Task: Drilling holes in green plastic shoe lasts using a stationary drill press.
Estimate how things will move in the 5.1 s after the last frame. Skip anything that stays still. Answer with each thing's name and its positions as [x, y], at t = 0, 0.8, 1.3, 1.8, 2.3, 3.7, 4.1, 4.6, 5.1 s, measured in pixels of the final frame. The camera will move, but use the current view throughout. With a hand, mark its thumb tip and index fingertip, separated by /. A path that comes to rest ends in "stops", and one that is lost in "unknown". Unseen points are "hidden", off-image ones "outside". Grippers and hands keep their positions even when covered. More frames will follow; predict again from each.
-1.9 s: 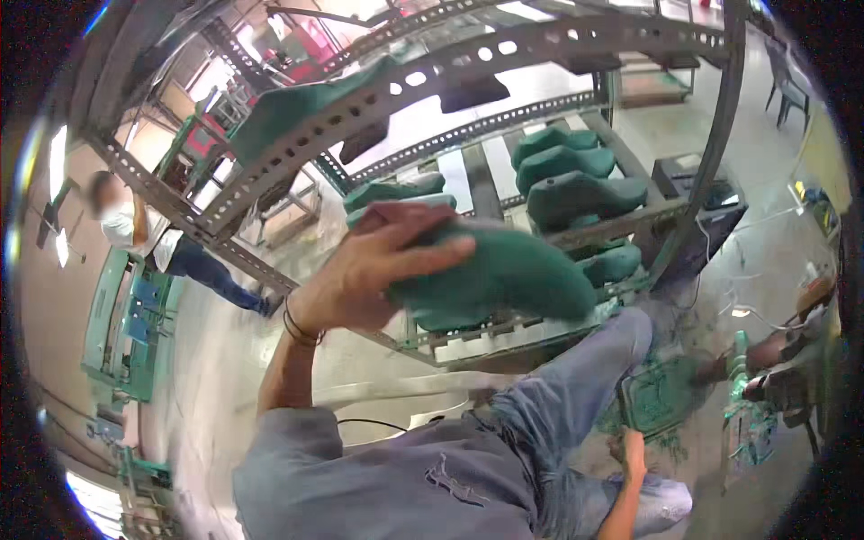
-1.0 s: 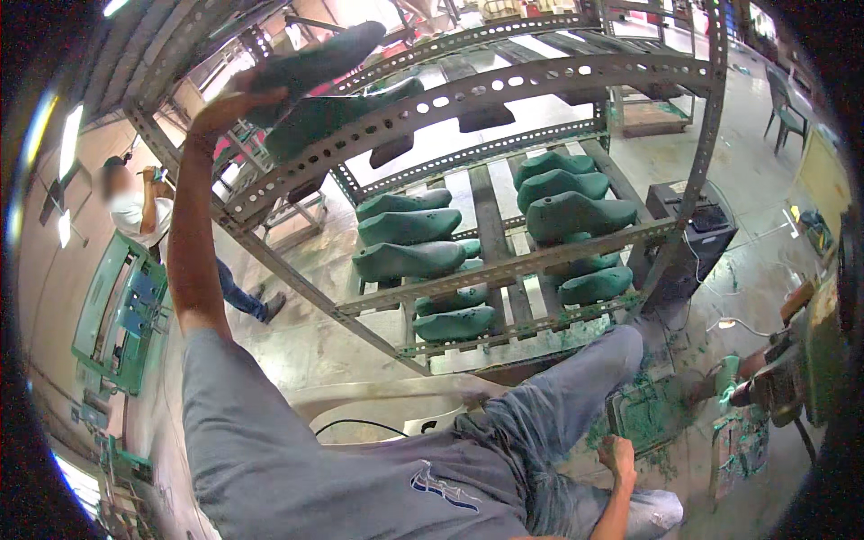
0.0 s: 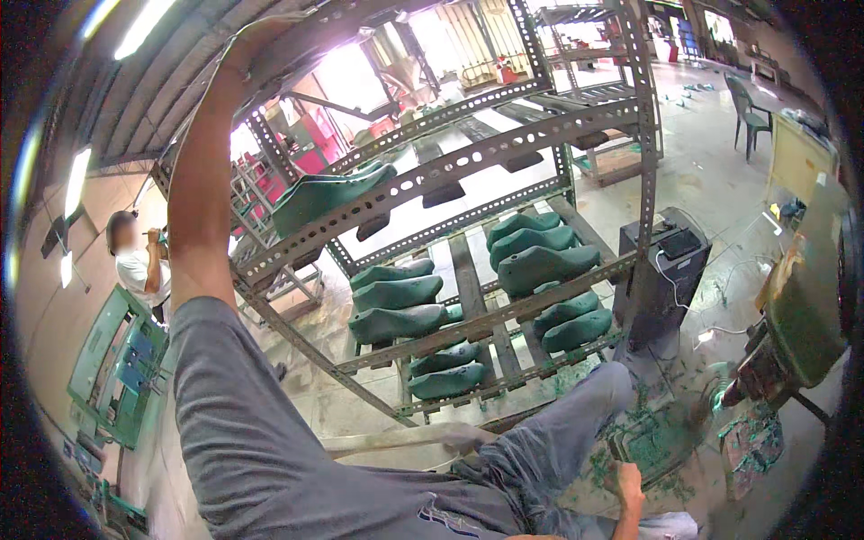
green plastic shoe last: hidden hidden hidden [584, 193] [640, 433] [625, 452] [625, 454] [637, 448] [641, 446]
left hand: [297, 45]/[309, 30] [161, 52]/[173, 40] [213, 113]/[225, 98] [596, 286]/[609, 263] [655, 400]/[661, 407] [642, 432]/[635, 435] [640, 432]/[632, 440] [653, 436]/[648, 430] [652, 433]/[655, 428]
right hand: [613, 471]/[613, 471] [589, 463]/[591, 461] [607, 481]/[612, 472] [626, 414]/[633, 392] [608, 454]/[615, 444] [604, 457]/[628, 455] [606, 461]/[628, 459] [615, 458]/[633, 457] [619, 454]/[635, 457]

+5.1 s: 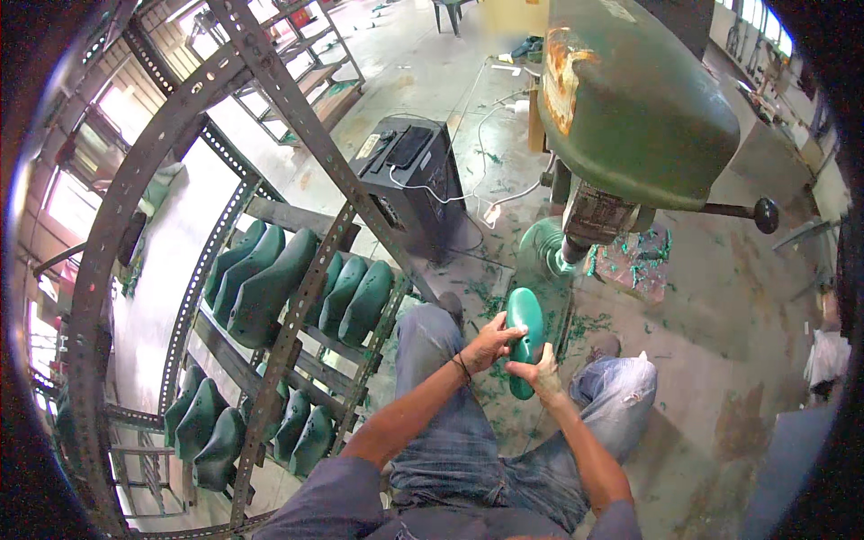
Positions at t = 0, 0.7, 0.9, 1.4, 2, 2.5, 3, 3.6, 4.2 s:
green plastic shoe last: [524, 340] [531, 315] [538, 299] [548, 273] [555, 266] [558, 257] [560, 260] [557, 294] [553, 272]
left hand: [522, 325]/[521, 316] [529, 314]/[530, 309] [539, 318]/[537, 303] [554, 305]/[551, 278] [557, 291]/[551, 259] [554, 281]/[550, 251] [559, 285]/[554, 252] [547, 293]/[550, 279] [538, 301]/[553, 277]
right hand: [512, 363]/[529, 350] [511, 343]/[549, 323] [520, 335]/[559, 312] [529, 314]/[568, 291] [554, 299]/[577, 276] [555, 288]/[570, 263] [551, 285]/[570, 260] [545, 313]/[578, 287] [544, 299]/[551, 281]

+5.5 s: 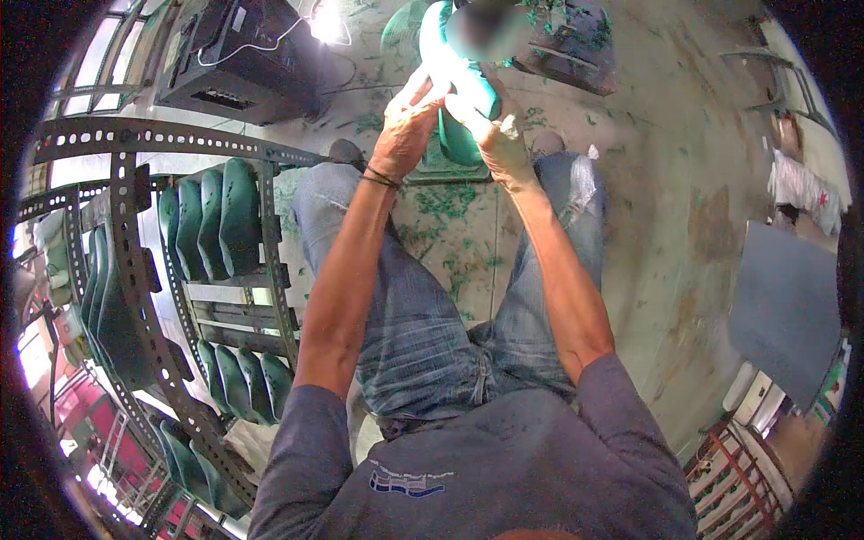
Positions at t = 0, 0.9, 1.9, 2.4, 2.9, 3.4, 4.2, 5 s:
green plastic shoe last: [459, 78] [463, 82] [456, 81] [461, 85] [463, 85] [454, 105] [464, 83] [469, 84]
left hand: [446, 99]/[455, 75] [437, 94]/[442, 77] [438, 112]/[443, 83] [446, 99]/[435, 66] [449, 93]/[438, 66] [445, 106]/[444, 83] [467, 111]/[460, 77] [475, 113]/[465, 76]
right hand: [451, 113]/[462, 84] [449, 114]/[460, 84] [439, 126]/[467, 78] [444, 121]/[462, 88] [448, 121]/[458, 92] [442, 131]/[468, 94] [461, 125]/[472, 87] [464, 124]/[478, 82]

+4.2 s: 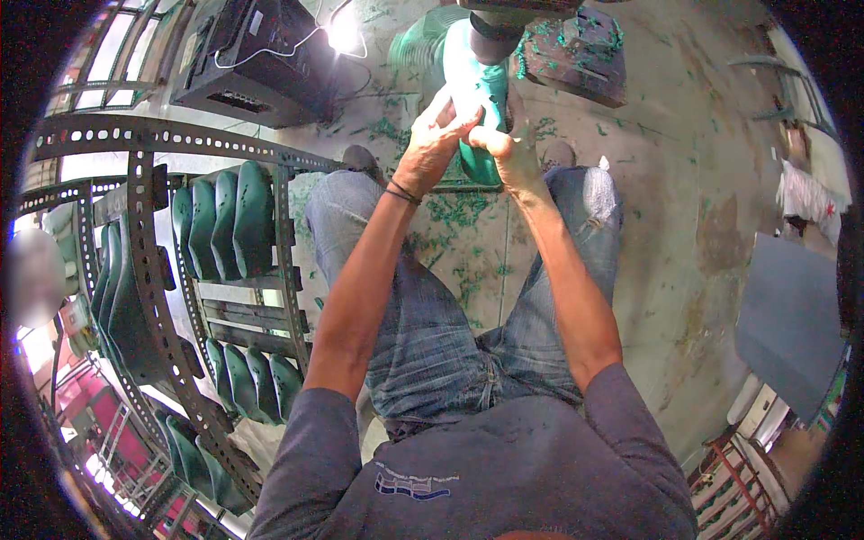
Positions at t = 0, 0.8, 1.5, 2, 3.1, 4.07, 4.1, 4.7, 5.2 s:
right hand: [475, 136]/[485, 98] [477, 135]/[491, 94] [480, 140]/[484, 102] [479, 136]/[482, 98] [491, 139]/[481, 119] stops

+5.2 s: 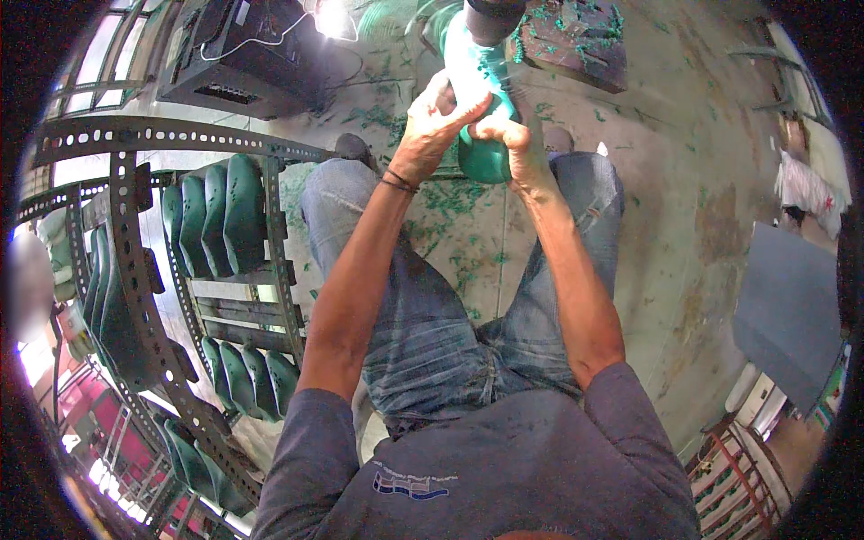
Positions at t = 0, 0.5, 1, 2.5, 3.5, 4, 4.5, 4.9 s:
right hand: [484, 130]/[479, 96] [489, 124]/[477, 116] [490, 125]/[476, 117] [481, 131]/[489, 84] [477, 132]/[494, 86] [479, 130]/[489, 91] [479, 131]/[490, 86] [479, 125]/[509, 74]

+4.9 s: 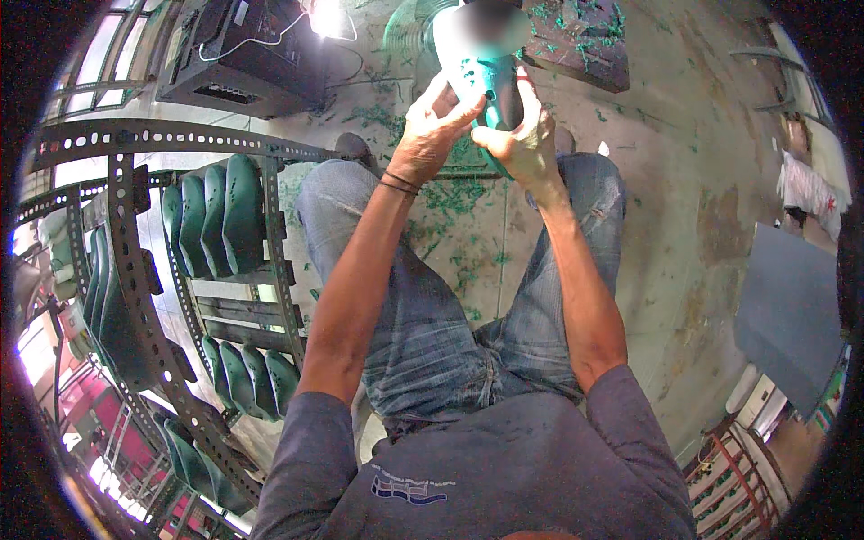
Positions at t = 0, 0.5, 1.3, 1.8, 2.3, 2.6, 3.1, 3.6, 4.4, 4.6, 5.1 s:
left hand: [486, 113]/[475, 73] [487, 102]/[475, 68] [484, 103]/[472, 71] [483, 103]/[466, 61] [481, 99]/[464, 61] [481, 99]/[466, 65] [481, 96]/[463, 66] [483, 95]/[461, 67] [486, 99]/[463, 69] [487, 97]/[465, 63] [482, 93]/[467, 55]
right hand: [480, 125]/[510, 74] [477, 126]/[511, 70] [471, 124]/[507, 73] [475, 128]/[485, 77] [473, 124]/[487, 77] [472, 123]/[484, 78] [474, 119]/[481, 88] [472, 122]/[483, 90] [475, 124]/[482, 92] [474, 121]/[481, 92] [464, 116]/[496, 62]

